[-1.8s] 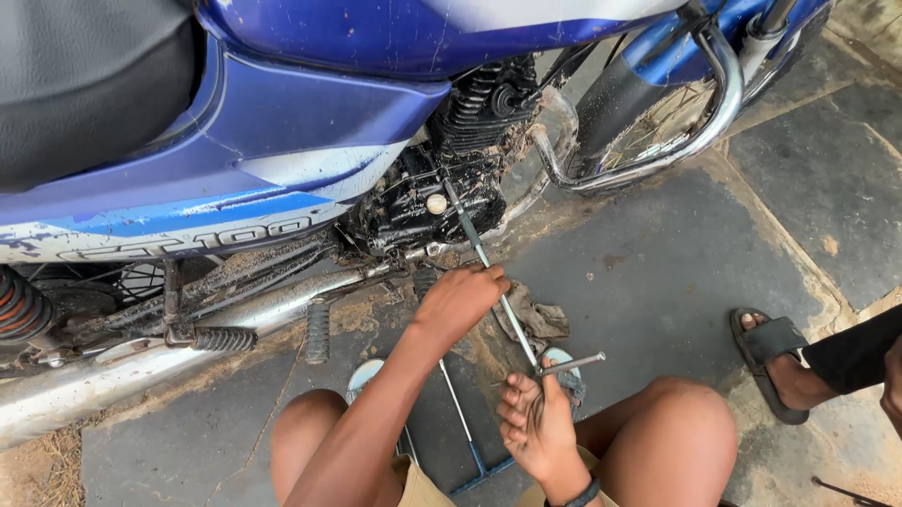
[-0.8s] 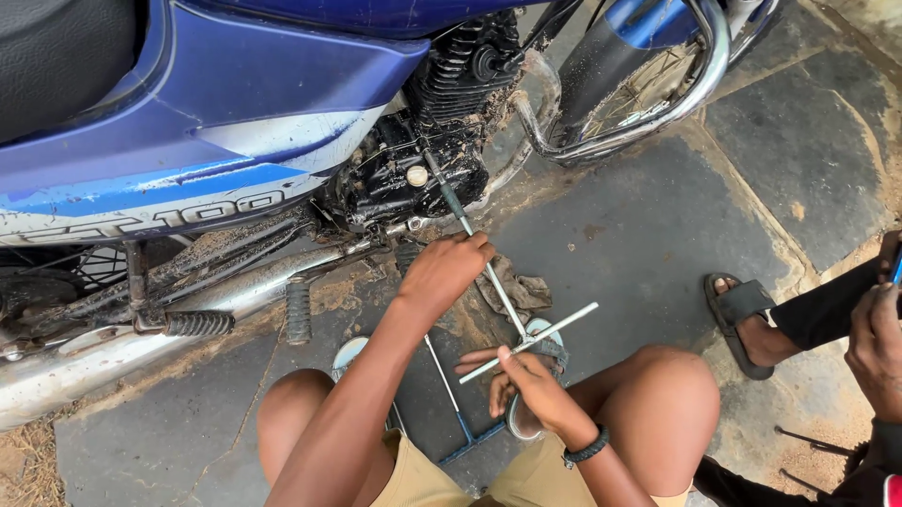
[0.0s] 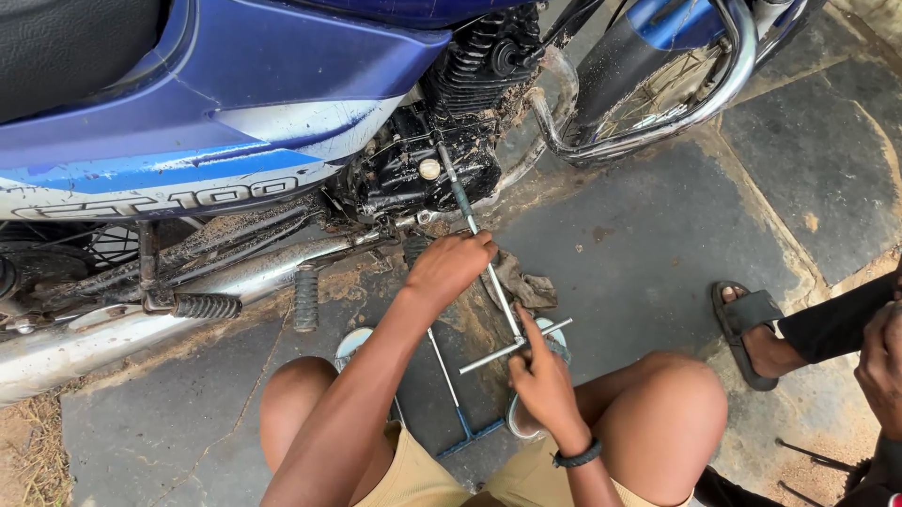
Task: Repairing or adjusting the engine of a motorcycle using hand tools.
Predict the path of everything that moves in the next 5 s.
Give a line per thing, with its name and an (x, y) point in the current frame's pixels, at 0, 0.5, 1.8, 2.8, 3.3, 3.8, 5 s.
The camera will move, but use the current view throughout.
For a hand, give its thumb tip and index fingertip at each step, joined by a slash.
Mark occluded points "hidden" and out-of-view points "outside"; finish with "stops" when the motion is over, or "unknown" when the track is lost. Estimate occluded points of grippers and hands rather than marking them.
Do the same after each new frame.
silver T-handle socket wrench: (486, 258) (494, 252) (486, 259) (476, 236) (469, 236) (472, 248) (480, 244)
left hand: (466, 260)/(481, 253) (472, 251)/(485, 242) (467, 254)/(478, 246) (500, 364)/(506, 347) (539, 341)/(547, 330) (470, 250)/(464, 242) (505, 346)/(510, 329)
right hand: (519, 361)/(522, 303) (513, 338)/(496, 345) (521, 358)/(543, 304) (517, 341)/(521, 308) (445, 377)/(445, 394) (485, 359)/(484, 384) (537, 339)/(523, 299)

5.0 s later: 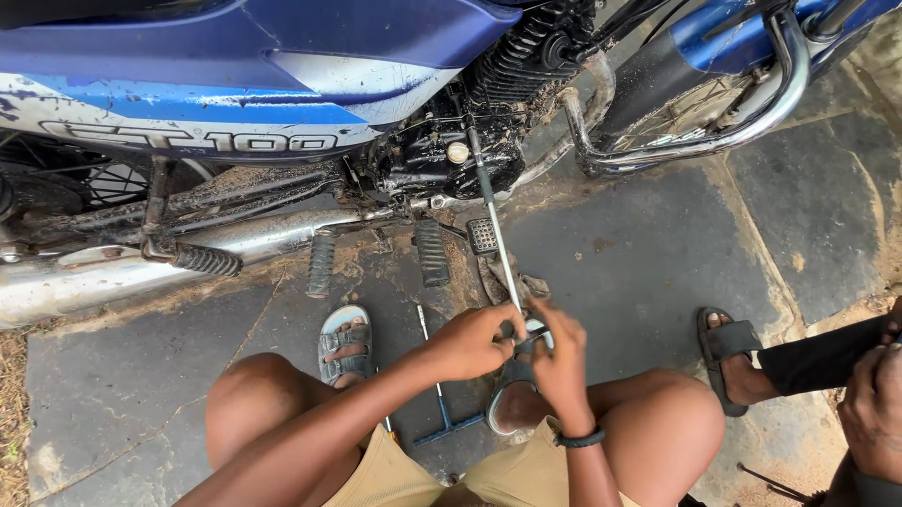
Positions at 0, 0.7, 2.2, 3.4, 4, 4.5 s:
left hand: (512, 344)/(519, 327) (499, 293)/(505, 288) (503, 277)/(512, 274) (499, 280)/(506, 274) (504, 282)/(507, 278) (499, 271)/(504, 268)
right hand: (542, 340)/(534, 298) (530, 324)/(504, 337) (668, 285)/(662, 261) (453, 451)/(439, 413) (532, 318)/(527, 284) (480, 389)/(468, 367)

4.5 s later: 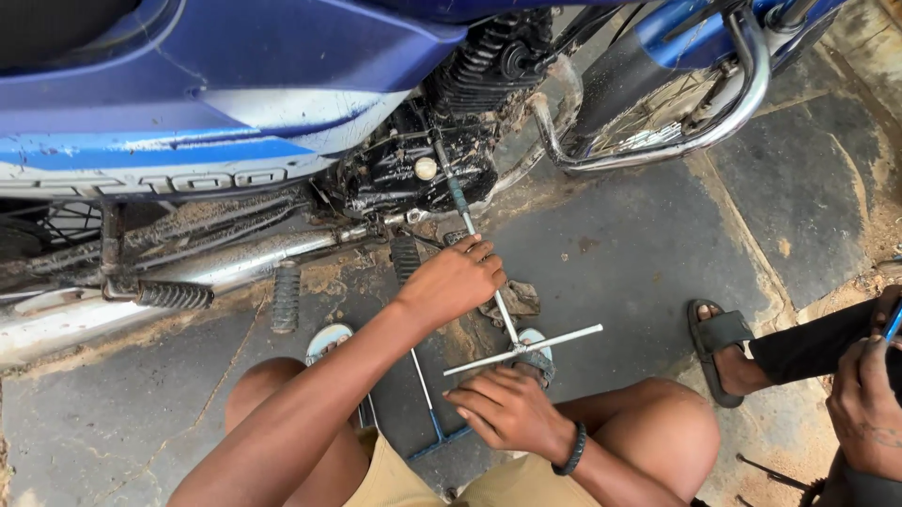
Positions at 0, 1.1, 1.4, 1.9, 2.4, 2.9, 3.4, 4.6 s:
left hand: (478, 282)/(483, 278) (486, 269)/(489, 267) (486, 268)/(485, 265) (480, 268)/(485, 263) (480, 263)/(485, 264) (472, 273)/(485, 267) (484, 360)/(463, 365) (481, 365)/(476, 364)
right hand: (467, 403)/(453, 381) (557, 341)/(569, 337) (516, 353)/(481, 303) (527, 305)/(496, 282) (495, 364)/(483, 349) (516, 314)/(533, 325) (513, 304)/(528, 316) (520, 280)/(517, 306)

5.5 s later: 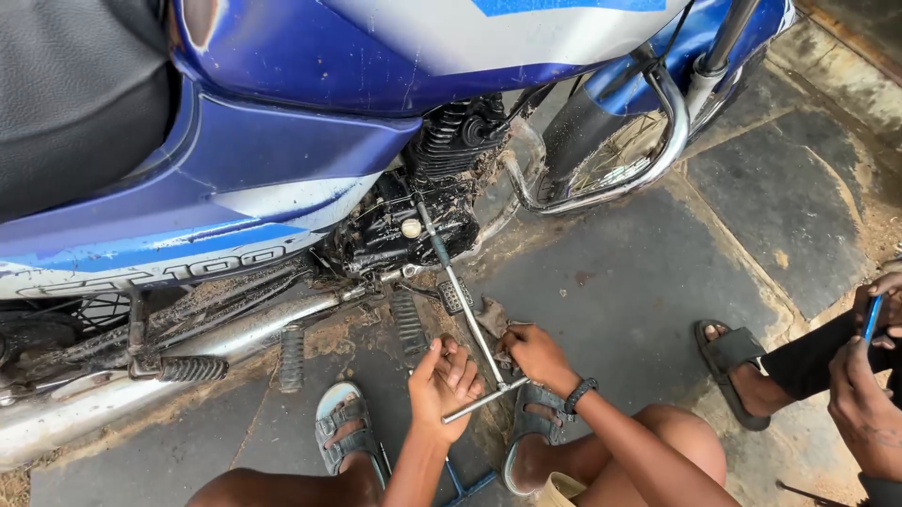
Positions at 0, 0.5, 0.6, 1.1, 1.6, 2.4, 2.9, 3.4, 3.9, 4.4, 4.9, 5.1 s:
silver T-handle socket wrench: (457, 289) (457, 288) (460, 288) (461, 290) (459, 290) (458, 292) (459, 287) (471, 294) (472, 287) (482, 295) stops
left hand: (437, 340)/(452, 352) (442, 340)/(465, 354) (447, 342)/(472, 355) (450, 337)/(473, 355) (462, 333)/(475, 350) (450, 335)/(466, 351) (458, 365)/(475, 385) (476, 378)/(487, 394) (438, 361)/(448, 368) (440, 364)/(453, 371) (437, 350)/(484, 350) (436, 355)/(474, 359)
right hand: (508, 337)/(503, 351) (507, 333)/(498, 348) (506, 334)/(498, 349) (498, 341)/(491, 355) (489, 350)/(482, 361) (486, 347)/(479, 359) (488, 344)/(468, 355) (504, 360)/(501, 343) (495, 366)/(488, 334) (523, 338)/(520, 320) (541, 317)/(535, 312) (535, 316)/(537, 312)

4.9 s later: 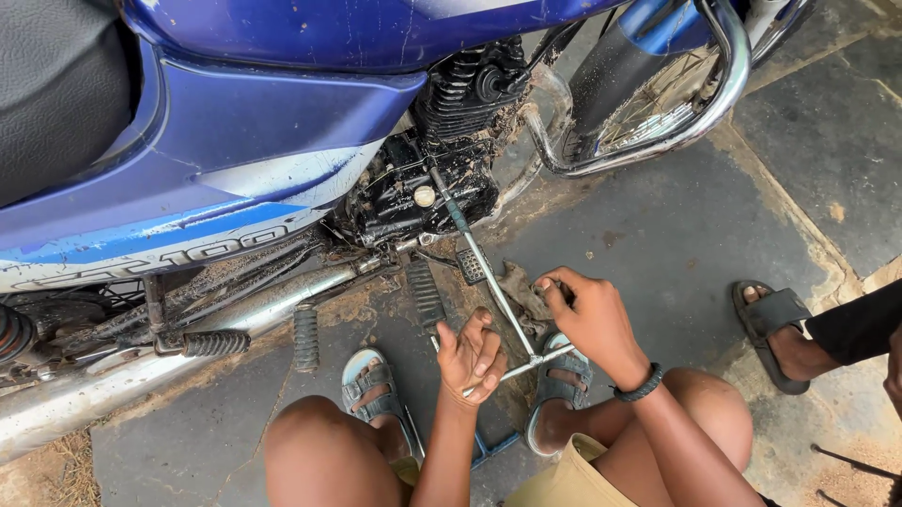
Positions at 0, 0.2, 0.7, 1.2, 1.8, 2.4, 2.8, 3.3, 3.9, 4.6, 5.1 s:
silver T-handle socket wrench: (482, 263) (482, 258) (470, 245) (463, 240) (456, 254) (428, 294) (415, 316) (345, 367) (327, 360) (435, 354) (422, 341)
left hand: (439, 322)/(487, 321) (438, 327)/(476, 330) (462, 335)/(473, 346) (476, 328)/(478, 340) (470, 315)/(474, 332) (455, 305)/(460, 320) (478, 321)/(485, 312) (355, 285)/(364, 269) (348, 291)/(362, 289) (398, 371)/(375, 365) (369, 401)/(353, 383)
right hand: (547, 287)/(541, 282) (541, 285)/(544, 282) (542, 279)/(553, 292) (541, 278)/(549, 298) (537, 282)/(549, 299) (503, 376)/(505, 357) (522, 344)/(541, 357) (472, 390)/(478, 392) (438, 417)/(420, 404) (494, 383)/(480, 377) (451, 413)/(444, 404)

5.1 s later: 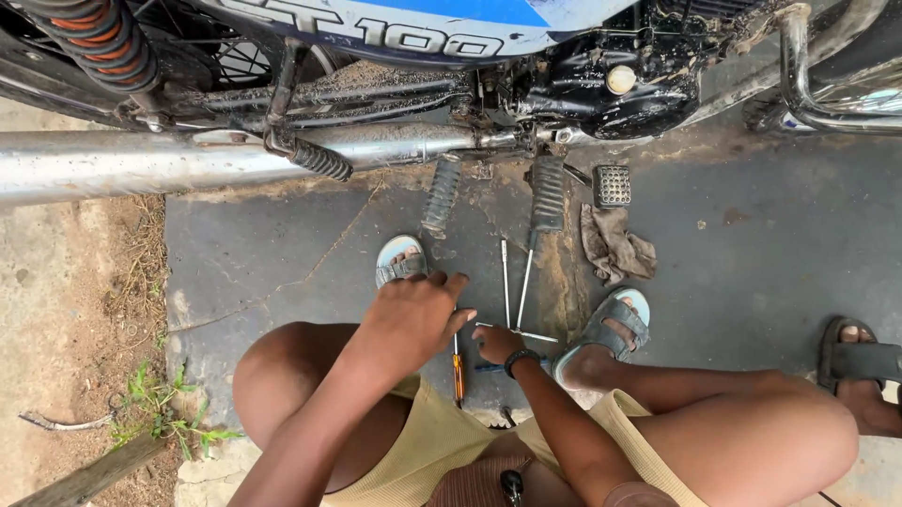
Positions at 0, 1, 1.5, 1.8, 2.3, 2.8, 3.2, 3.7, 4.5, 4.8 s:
orange-handled screwdriver: (457, 365) (465, 334) (467, 350) (486, 335) (488, 308) (471, 265) (472, 221) (471, 208) (485, 218) (520, 244)
kick-start lever with ribbed rubber grip: (441, 196) (441, 178) (565, 201) (658, 112) (651, 44) stops
left hand: (472, 317)/(456, 291) (441, 233)/(440, 185) (540, 250)/(551, 212) (652, 217)/(667, 149) (555, 244)/(555, 221) (468, 161)/(481, 183) (468, 110)/(484, 141) (465, 92)/(483, 123) (484, 125)/(494, 144) (522, 193)/(528, 232)
right hand: (483, 349)/(478, 337) (458, 361)/(456, 337) (467, 340)/(473, 330) (481, 329)/(485, 322) (491, 307)/(487, 303) (474, 289)/(470, 243) (485, 240)/(467, 201) (481, 224)/(466, 188) (487, 236)/(482, 204) (544, 268)/(510, 298)

